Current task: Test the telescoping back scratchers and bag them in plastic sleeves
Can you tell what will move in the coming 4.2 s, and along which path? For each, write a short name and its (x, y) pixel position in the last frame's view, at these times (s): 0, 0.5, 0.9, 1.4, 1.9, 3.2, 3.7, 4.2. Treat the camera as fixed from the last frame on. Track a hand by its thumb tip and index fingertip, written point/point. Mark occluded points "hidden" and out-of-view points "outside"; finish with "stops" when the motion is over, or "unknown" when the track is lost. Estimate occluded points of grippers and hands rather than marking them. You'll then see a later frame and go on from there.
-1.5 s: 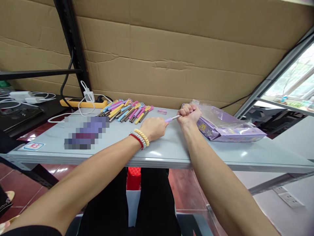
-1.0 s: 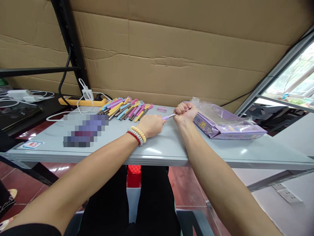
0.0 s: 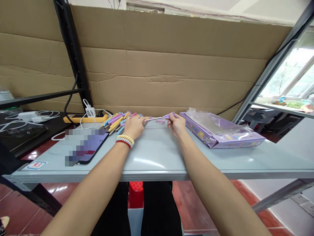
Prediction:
purple telescoping back scratcher: (151, 119) (151, 109) (146, 112) (140, 109) (142, 106) (159, 110) (151, 114) (154, 114)
left hand: (143, 120)/(144, 123) (130, 110)/(130, 108) (133, 106)/(131, 113) (110, 102)/(109, 108) (111, 100)/(107, 105) (108, 102)/(106, 106) (97, 107)/(95, 110) unknown
right hand: (168, 110)/(170, 116) (200, 110)/(197, 116) (190, 111)/(189, 114) (200, 108)/(201, 116) (201, 104)/(199, 111) (229, 118)/(233, 117) (218, 117)/(224, 117) (218, 117)/(221, 118)

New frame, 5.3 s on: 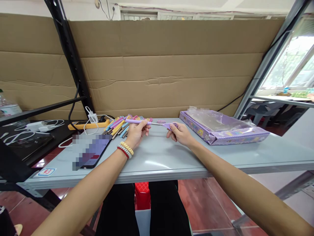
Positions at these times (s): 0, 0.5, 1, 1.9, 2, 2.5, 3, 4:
purple telescoping back scratcher: (151, 123) (151, 124) (146, 116) (151, 114) (151, 114) (152, 115) (156, 115) (145, 123)
left hand: (149, 120)/(148, 124) (153, 123)/(152, 124) (136, 116)/(133, 118) (98, 112)/(94, 117) (99, 113)/(96, 117) (100, 114)/(98, 117) (123, 111)/(122, 115) (153, 121)/(150, 128)
right hand: (170, 123)/(171, 130) (169, 123)/(169, 128) (183, 114)/(183, 122) (235, 113)/(231, 117) (233, 113)/(229, 117) (225, 115)/(227, 117) (209, 112)/(210, 117) (163, 129)/(165, 136)

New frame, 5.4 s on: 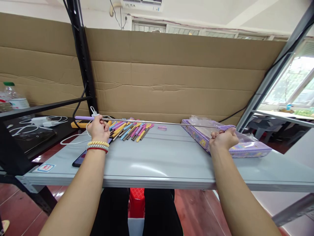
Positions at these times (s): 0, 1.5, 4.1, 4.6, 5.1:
purple telescoping back scratcher: (155, 123) (151, 130) (159, 139) (162, 135) (165, 131)
left hand: (104, 116)/(99, 122) (153, 129)/(148, 130) unknown
right hand: (233, 129)/(228, 130) (173, 129)/(173, 135) (174, 128)/(175, 135) unknown

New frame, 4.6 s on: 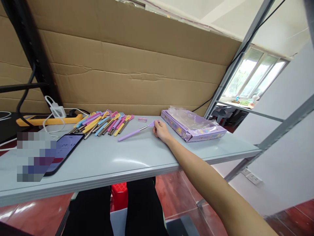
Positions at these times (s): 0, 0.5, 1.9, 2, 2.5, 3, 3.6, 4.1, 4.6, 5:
purple telescoping back scratcher: (141, 127) (144, 123) (141, 122) (142, 122) (146, 120) (142, 125) (134, 118) (132, 115) (127, 111) (120, 108)
clear plastic sleeve: hidden hidden hidden hidden hidden hidden hidden (190, 113) (182, 99) (128, 126)

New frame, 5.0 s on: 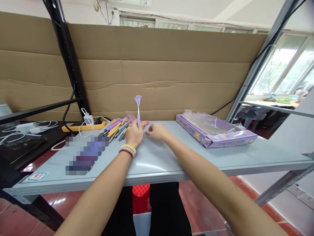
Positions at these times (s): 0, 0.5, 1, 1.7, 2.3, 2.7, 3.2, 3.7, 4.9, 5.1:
purple telescoping back scratcher: (138, 115) (156, 120) (157, 129) (160, 124) (160, 123) (162, 122) (157, 130) (159, 127) (164, 129) (165, 126)
clear plastic sleeve: (146, 131) (139, 125) (141, 134) (140, 125) (142, 125) (127, 116) (126, 123) (129, 123) (136, 132) (143, 146)
left hand: (141, 123)/(141, 125) (155, 130)/(155, 129) (152, 145)/(152, 141) (150, 126)/(146, 124) (146, 123)/(141, 121) (142, 115)/(136, 115) (134, 121)/(130, 120) (137, 120)/(137, 118) (149, 134)/(147, 133) (151, 141)/(151, 138)
right hand: (145, 133)/(152, 135) (153, 119)/(155, 127) (149, 130)/(155, 134) (157, 134)/(161, 131) (154, 131)/(161, 131) (155, 127)/(165, 131) (158, 134)/(160, 131) (161, 133)/(163, 129) (164, 130)/(168, 132) (165, 127)/(169, 130)

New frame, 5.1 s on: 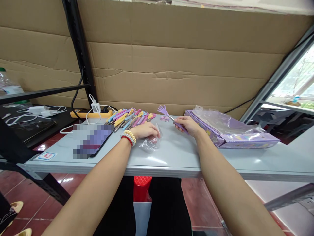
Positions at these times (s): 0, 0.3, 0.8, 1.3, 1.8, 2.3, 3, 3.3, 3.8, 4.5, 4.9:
purple telescoping back scratcher: (173, 120) (176, 114) (171, 123) (181, 108) (174, 117) (164, 128) (163, 124) (163, 124) (166, 121) (160, 120) (153, 114)
clear plastic sleeve: (149, 138) (136, 104) (157, 135) (162, 120) (151, 124) (152, 123) (127, 106) (136, 113) (143, 110) (144, 112) (145, 109)
left hand: (157, 133)/(157, 130) (150, 118)/(149, 117) (166, 131)/(160, 136) (169, 137)/(164, 134) (154, 128)/(153, 125) (152, 129)/(154, 127) (139, 114)/(137, 112) (138, 112)/(136, 111) (149, 113)/(146, 112) (157, 120)/(156, 118) (158, 114)/(156, 114)
right hand: (173, 121)/(177, 124) (175, 115)/(178, 120) (165, 117)/(171, 126) (171, 121)/(171, 112) (167, 119)/(169, 121) (163, 131)/(167, 133) (162, 128)/(165, 128) (163, 128)/(165, 129) (163, 124)/(166, 125) (158, 125)/(160, 125) (154, 126)/(161, 117)

